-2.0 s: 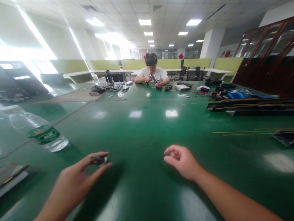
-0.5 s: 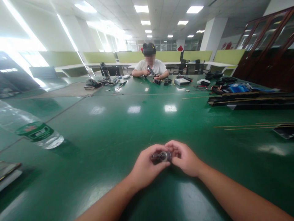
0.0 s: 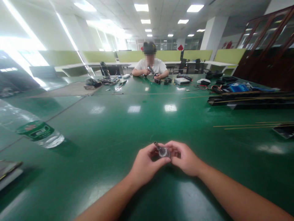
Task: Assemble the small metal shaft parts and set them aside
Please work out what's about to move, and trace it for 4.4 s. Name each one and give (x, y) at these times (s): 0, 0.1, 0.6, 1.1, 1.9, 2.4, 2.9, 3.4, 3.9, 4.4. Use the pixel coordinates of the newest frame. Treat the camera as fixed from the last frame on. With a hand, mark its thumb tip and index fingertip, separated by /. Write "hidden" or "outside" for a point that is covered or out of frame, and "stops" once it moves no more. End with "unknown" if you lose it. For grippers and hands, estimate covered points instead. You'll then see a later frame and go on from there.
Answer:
left hand: (169, 159)/(167, 150) (169, 159)/(167, 150) (163, 155)/(161, 148) (164, 155)/(163, 145) (162, 155)/(161, 147) (165, 158)/(165, 151) (165, 157)/(166, 151) (166, 158)/(167, 151) (166, 158)/(166, 151) (164, 156)/(165, 149)
right hand: (170, 160)/(164, 153) (169, 160)/(164, 153) (171, 160)/(163, 152) (171, 160)/(163, 152) (171, 156)/(166, 145) (170, 156)/(166, 151) (168, 156)/(166, 154) stops

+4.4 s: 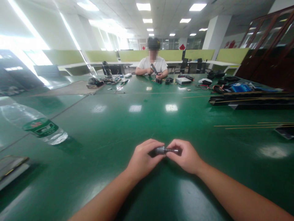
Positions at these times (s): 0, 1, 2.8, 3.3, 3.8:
metal shaft with round gray collar: (162, 150) (159, 147) (98, 153) (79, 166) (31, 199)
left hand: (165, 154)/(165, 147) (161, 151)/(161, 144) (110, 156)/(103, 149) unknown
right hand: (168, 154)/(168, 153) (169, 150)/(169, 149) (186, 135)/(189, 147) (189, 139)/(193, 150) (184, 148)/(190, 156)

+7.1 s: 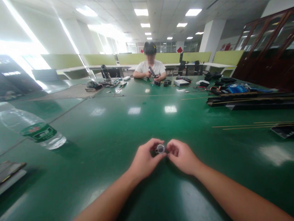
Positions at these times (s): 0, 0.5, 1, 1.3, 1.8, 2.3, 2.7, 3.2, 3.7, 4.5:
metal shaft with round gray collar: (160, 149) (164, 155) (163, 155) (162, 151) (159, 144) (157, 146) (157, 148) (158, 149) (158, 152) (155, 151)
left hand: (164, 154)/(165, 145) (165, 159)/(169, 152) (162, 159)/(167, 153) (163, 158)/(166, 151) (164, 154)/(166, 148) (162, 153)/(161, 145) (161, 153)/(160, 145) (161, 155)/(163, 146) stops
right hand: (170, 156)/(167, 152) (168, 157)/(166, 151) (168, 158)/(164, 152) (167, 157)/(163, 151) (165, 154)/(168, 152) (167, 156)/(166, 150) (168, 156)/(165, 148) (167, 156)/(165, 148) (165, 156)/(164, 153) (164, 155)/(165, 154)

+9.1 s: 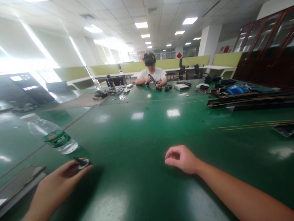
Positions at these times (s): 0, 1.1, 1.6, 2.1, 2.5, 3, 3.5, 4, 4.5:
metal shaft with round gray collar: (82, 163) (160, 157) (161, 156) (158, 154) (156, 152) (157, 151) (160, 155) stops
left hand: (96, 162)/(91, 160) (162, 163)/(164, 154) (164, 163)/(165, 155) (161, 159)/(161, 151) (161, 158)/(161, 151) (161, 156)/(161, 149) (162, 161)/(162, 153) stops
right hand: (165, 163)/(166, 162) (172, 161)/(166, 152) (171, 161)/(166, 153) (172, 161)/(166, 154) (171, 161)/(166, 154) (170, 160)/(167, 154) (168, 161)/(166, 154) (167, 160)/(165, 157) (167, 160)/(166, 157)

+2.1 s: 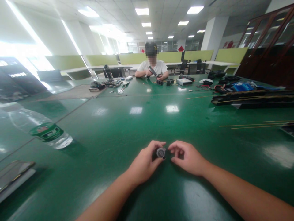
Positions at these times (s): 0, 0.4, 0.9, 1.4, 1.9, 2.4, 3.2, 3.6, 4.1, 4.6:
small metal nut: hidden hidden hidden hidden (170, 155) (171, 154) (172, 153) (173, 151) (173, 151) (174, 149)
right hand: (174, 159)/(169, 152) (174, 159)/(169, 152) (173, 159)/(169, 152) (171, 159)/(169, 152) (171, 159)/(168, 155) (170, 158)/(169, 156) (171, 156)/(170, 155) (172, 155)/(171, 154) stops

